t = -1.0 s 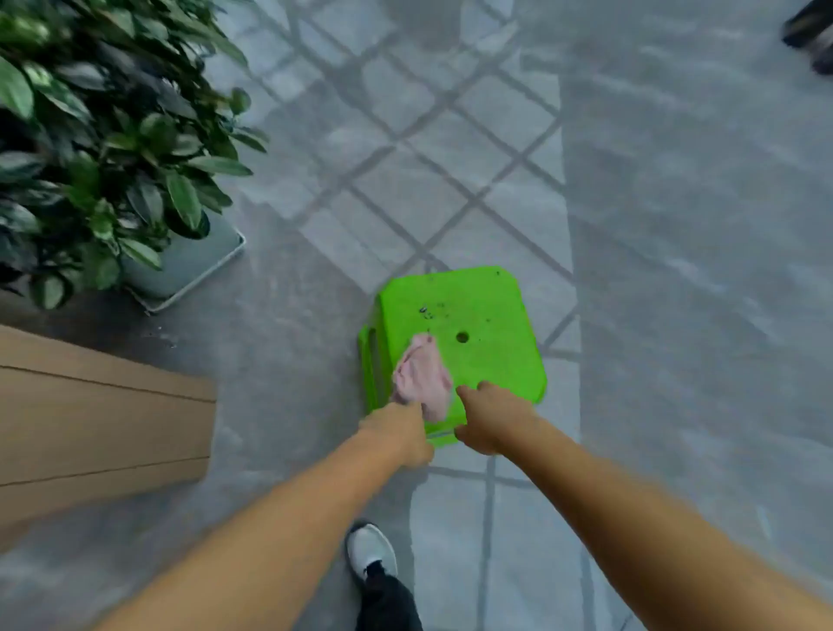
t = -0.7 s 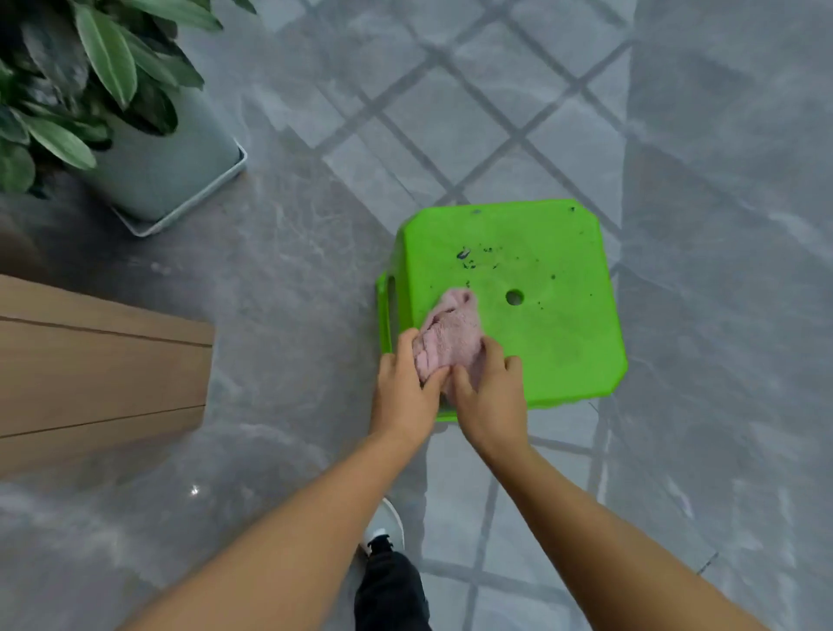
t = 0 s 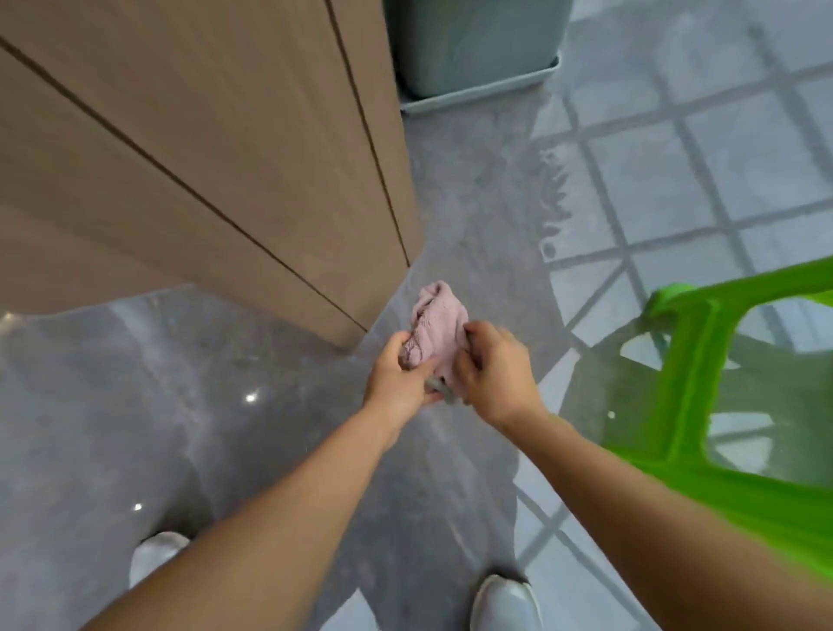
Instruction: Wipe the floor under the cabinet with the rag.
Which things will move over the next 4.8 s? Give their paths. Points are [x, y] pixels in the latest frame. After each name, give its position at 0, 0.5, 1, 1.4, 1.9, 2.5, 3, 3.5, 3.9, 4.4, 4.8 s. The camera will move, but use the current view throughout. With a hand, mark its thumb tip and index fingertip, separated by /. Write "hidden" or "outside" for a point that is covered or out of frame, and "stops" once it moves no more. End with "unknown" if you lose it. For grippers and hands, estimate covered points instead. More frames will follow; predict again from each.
pink and green rag: [436, 333] [404, 327] [447, 268] [385, 362] [333, 417] [218, 323] [309, 389] [208, 324] [285, 374] [142, 339] [172, 328]
left hand: [437, 359]/[434, 344] [395, 418]/[325, 377] [398, 426]/[324, 381] [383, 429]/[319, 396] [325, 446]/[259, 428] [310, 448]/[241, 441] [307, 446]/[232, 443] [310, 448]/[231, 443] [308, 446]/[236, 443] stops
right hand: [468, 359]/[467, 353] [400, 328]/[397, 294] [445, 266]/[447, 239] [403, 361]/[387, 339] [352, 415]/[324, 397] [225, 324]/[212, 298] [324, 396]/[312, 370] [214, 335]/[202, 304] [292, 390]/[289, 351] [152, 344]/[127, 328] [184, 335]/[163, 310]

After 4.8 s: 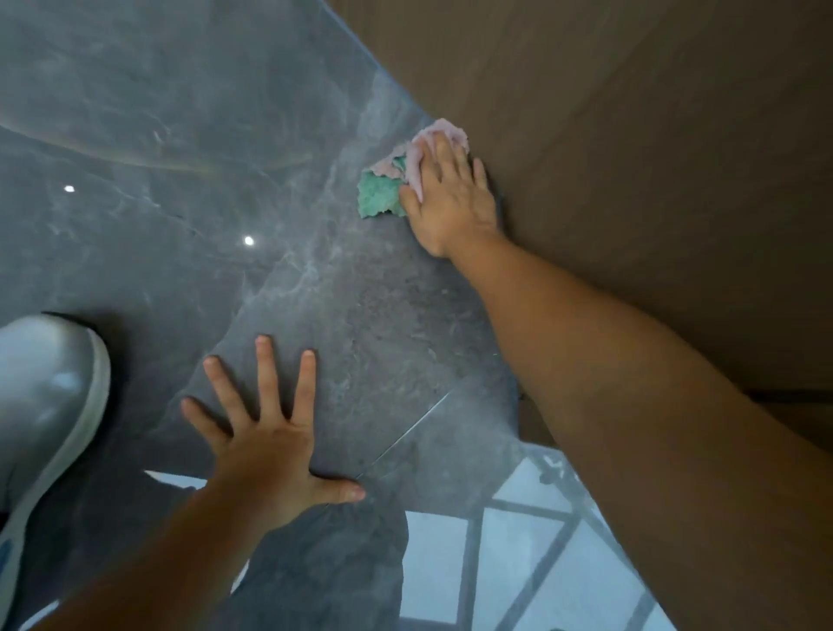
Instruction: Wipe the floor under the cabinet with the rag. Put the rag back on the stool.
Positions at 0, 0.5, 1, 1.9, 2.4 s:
pink and green rag: [410, 168] [455, 407] [709, 581] hidden hidden
left hand: [376, 488]/[300, 348] [378, 495]/[308, 349] [589, 565]/[566, 531] unknown
right hand: [409, 188]/[427, 143] [450, 435]/[480, 380] [720, 573]/[705, 575] unknown

